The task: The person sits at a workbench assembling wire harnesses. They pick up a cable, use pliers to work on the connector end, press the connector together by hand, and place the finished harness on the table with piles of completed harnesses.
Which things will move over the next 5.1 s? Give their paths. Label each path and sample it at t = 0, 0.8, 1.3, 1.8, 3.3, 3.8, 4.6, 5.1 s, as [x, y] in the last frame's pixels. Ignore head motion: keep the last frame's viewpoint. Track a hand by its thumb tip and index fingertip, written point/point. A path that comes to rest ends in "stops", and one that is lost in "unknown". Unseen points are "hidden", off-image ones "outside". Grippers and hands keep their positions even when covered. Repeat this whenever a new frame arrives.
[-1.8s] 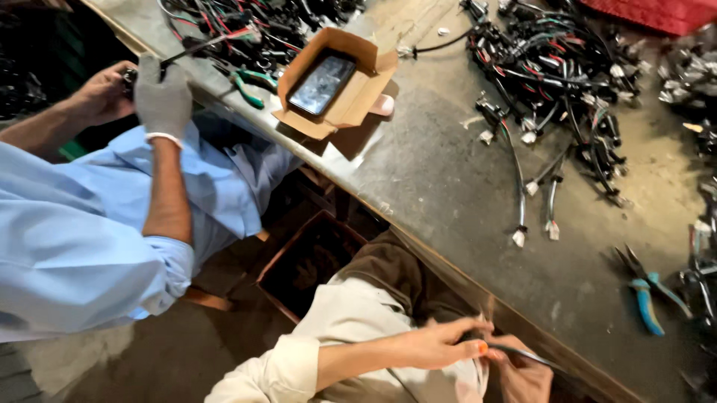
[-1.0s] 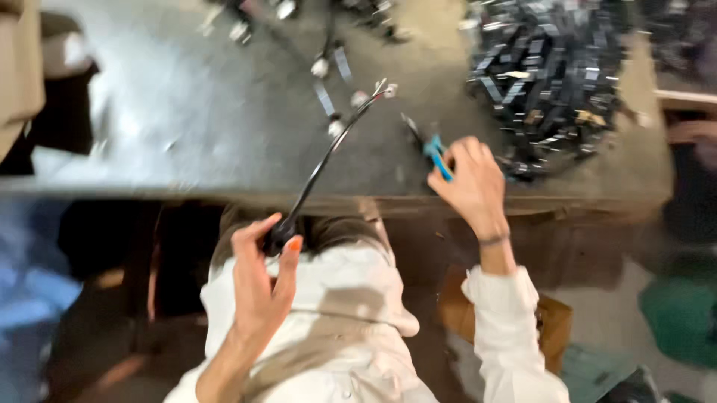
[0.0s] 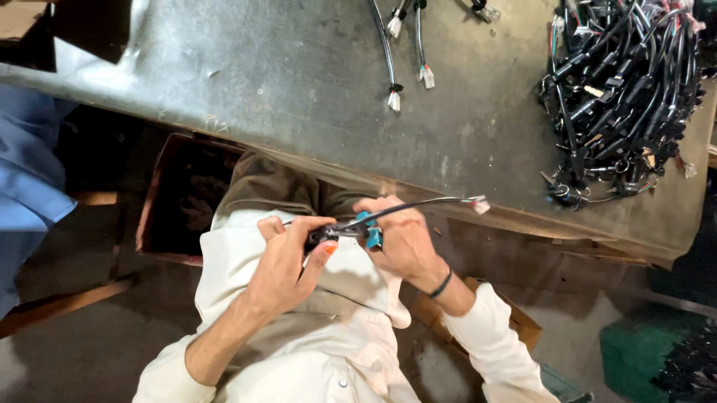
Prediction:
blue-handled needle-nose pliers: [367, 228] [355, 243] [358, 244] [378, 251] [495, 130] [494, 118] stops
black key-switch wire harness: [394, 208] [373, 167] [377, 179] [410, 225] hidden hidden hidden hidden
black key-switch wire harness: hidden hidden hidden hidden [320, 12] [318, 120] [350, 168] [409, 199]
left hand: [332, 246]/[328, 221] [330, 233]/[319, 208] [331, 239]/[320, 214] [345, 280]/[338, 254] [317, 49]/[321, 44] [317, 150]/[329, 160] [363, 222]/[396, 214] [353, 185]/[350, 164]
right hand: [356, 227]/[362, 218] [350, 250]/[352, 230] [347, 250]/[351, 230] [357, 238]/[368, 237] [466, 154]/[497, 139] [339, 217]/[340, 222] [389, 258]/[400, 263] [453, 210]/[454, 206]

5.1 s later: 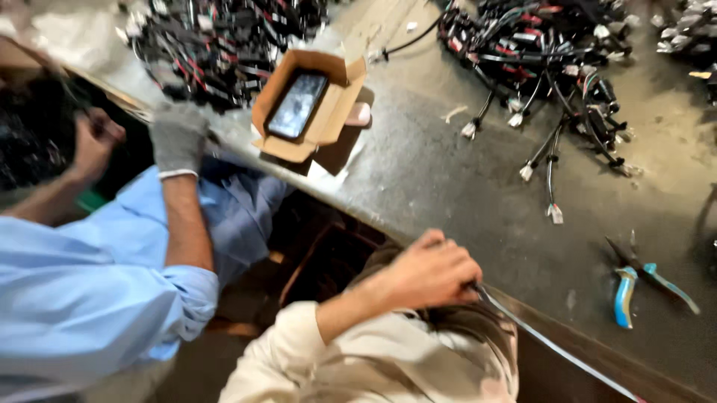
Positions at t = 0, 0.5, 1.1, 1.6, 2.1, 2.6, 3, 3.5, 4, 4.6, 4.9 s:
blue-handled needle-nose pliers: [635, 272] [635, 272] [635, 272] [635, 272] [635, 272] [635, 272] [635, 272] [629, 280] [478, 348] [483, 317] [475, 323]
black key-switch wire harness: [529, 329] [492, 333] [488, 353] [471, 350] [557, 303] [548, 293] [538, 281] [546, 258] [515, 290] [516, 319] [505, 283]
left hand: [472, 299]/[473, 280] [486, 360]/[490, 339] [471, 366]/[476, 366] [467, 363]/[469, 342] [499, 346]/[511, 351] [463, 337]/[487, 323] [469, 314]/[468, 287] [466, 300]/[461, 278] [445, 311]/[444, 293] [450, 332]/[448, 311] [449, 321]/[444, 297]
right hand: [594, 370]/[597, 365] [513, 348]/[518, 335] [497, 349]/[482, 338] [475, 345]/[467, 341] [496, 321]/[492, 310] [500, 299]/[499, 286] [588, 278]/[587, 262] [605, 316]/[591, 296] [446, 402]/[451, 371] [474, 345]/[475, 321] [469, 355]/[473, 326]

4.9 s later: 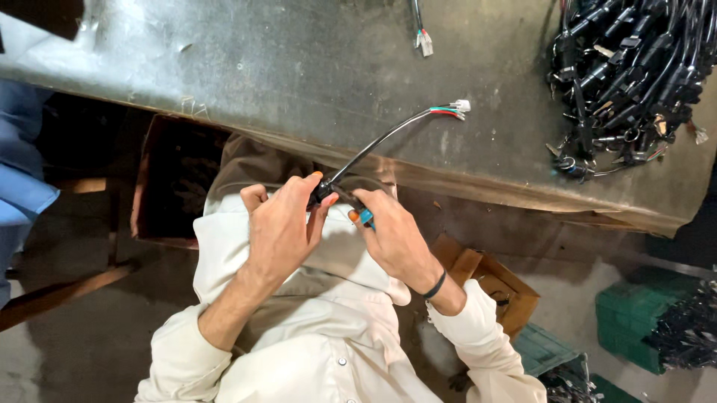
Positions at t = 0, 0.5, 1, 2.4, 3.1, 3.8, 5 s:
blue-handled needle-nose pliers: [363, 215] [362, 219] [377, 229] [519, 79] [509, 77] stops
black key-switch wire harness: [381, 139] [387, 153] [425, 220] hidden hidden hidden hidden
black key-switch wire harness: hidden hidden hidden hidden [333, 102] [319, 174] [483, 251]
left hand: [331, 200]/[319, 176] [337, 206]/[324, 179] [353, 266]/[344, 236] outside [337, 144]/[345, 144] [316, 144]/[328, 162] [388, 235]/[387, 210]
right hand: [359, 223]/[356, 194] [355, 225]/[360, 204] [360, 209]/[371, 210] [474, 122]/[515, 99] [462, 170]/[456, 167] [321, 276]/[326, 282] [405, 237]/[410, 226]

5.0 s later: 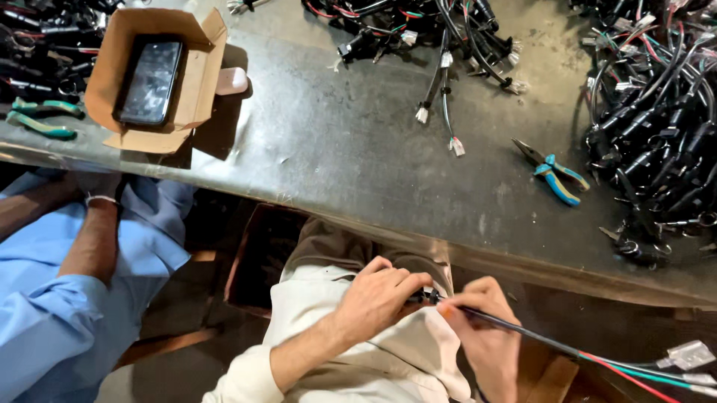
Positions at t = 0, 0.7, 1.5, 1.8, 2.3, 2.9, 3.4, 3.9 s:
blue-handled needle-nose pliers: [548, 168] [548, 168] [548, 168] [548, 168] [548, 168] [548, 168] [530, 225] [407, 302]
black key-switch wire harness: [527, 332] [503, 328] [471, 336] [497, 274] [485, 304] [494, 251] [442, 208] [436, 235]
left hand: [428, 309]/[427, 285] [403, 315]/[403, 297] [399, 315]/[395, 293] [409, 286]/[406, 264] [412, 304]/[426, 298] [407, 292]/[409, 252] [388, 265]/[381, 241] [380, 270]/[376, 252]
right hand: [445, 312]/[450, 302] [434, 315]/[433, 293] [417, 319]/[415, 306] [426, 296]/[415, 274] [430, 302]/[427, 295] [475, 256]/[475, 245] [525, 250]/[547, 251] [405, 342]/[406, 298]

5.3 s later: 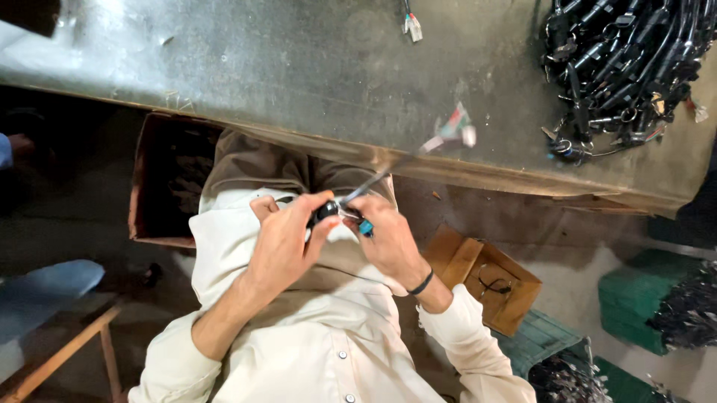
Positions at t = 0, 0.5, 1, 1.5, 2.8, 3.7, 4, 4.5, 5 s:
blue-handled needle-nose pliers: [361, 223] [368, 224] [374, 222] [382, 219] [377, 227] [481, 75] [481, 79] stops
black key-switch wire harness: [384, 172] [384, 185] [379, 152] [399, 151] [386, 157] hidden hidden hidden hidden
black key-switch wire harness: hidden hidden hidden hidden hidden hidden hidden [322, 148] [338, 148]
left hand: [338, 222]/[328, 196] [339, 239]/[327, 215] [336, 215]/[324, 193] [348, 211]/[340, 189] [346, 223]/[334, 203] outside outside [354, 223]/[375, 210] [358, 225]/[389, 222]
right hand: [347, 221]/[351, 201] [360, 235]/[360, 215] [370, 234]/[369, 211] [373, 227]/[378, 207] [369, 237]/[372, 217] [454, 111]/[486, 74] [460, 114]/[489, 82] [364, 232]/[360, 230] [374, 246]/[376, 247]

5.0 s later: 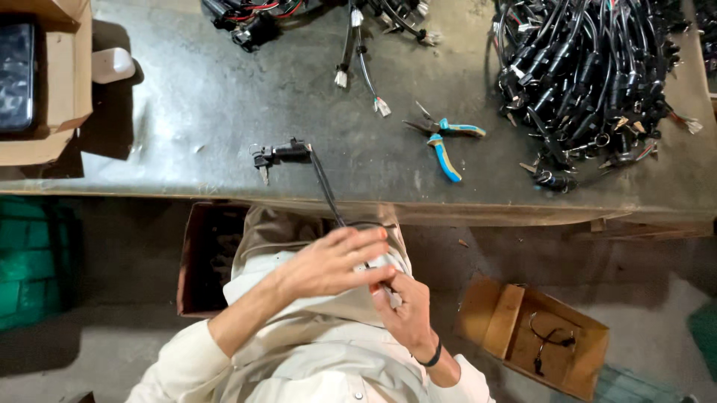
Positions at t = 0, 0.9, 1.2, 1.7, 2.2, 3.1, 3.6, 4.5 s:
black key-switch wire harness: [333, 207] [416, 255] [403, 263] [428, 282] [426, 288] [440, 306] [411, 216] [412, 238]
left hand: [357, 271]/[382, 264] [356, 291]/[355, 272] [352, 270]/[341, 259] [354, 281]/[352, 265] [351, 281]/[354, 256] [354, 300]/[349, 284] [356, 255]/[352, 247] [349, 275]/[352, 239]
right hand: [377, 289]/[379, 290] [395, 266]/[384, 266] [387, 267]/[373, 264] [375, 275]/[375, 265] [361, 281]/[362, 270] [369, 302]/[366, 289] [364, 266]/[360, 263] [361, 266]/[359, 258]

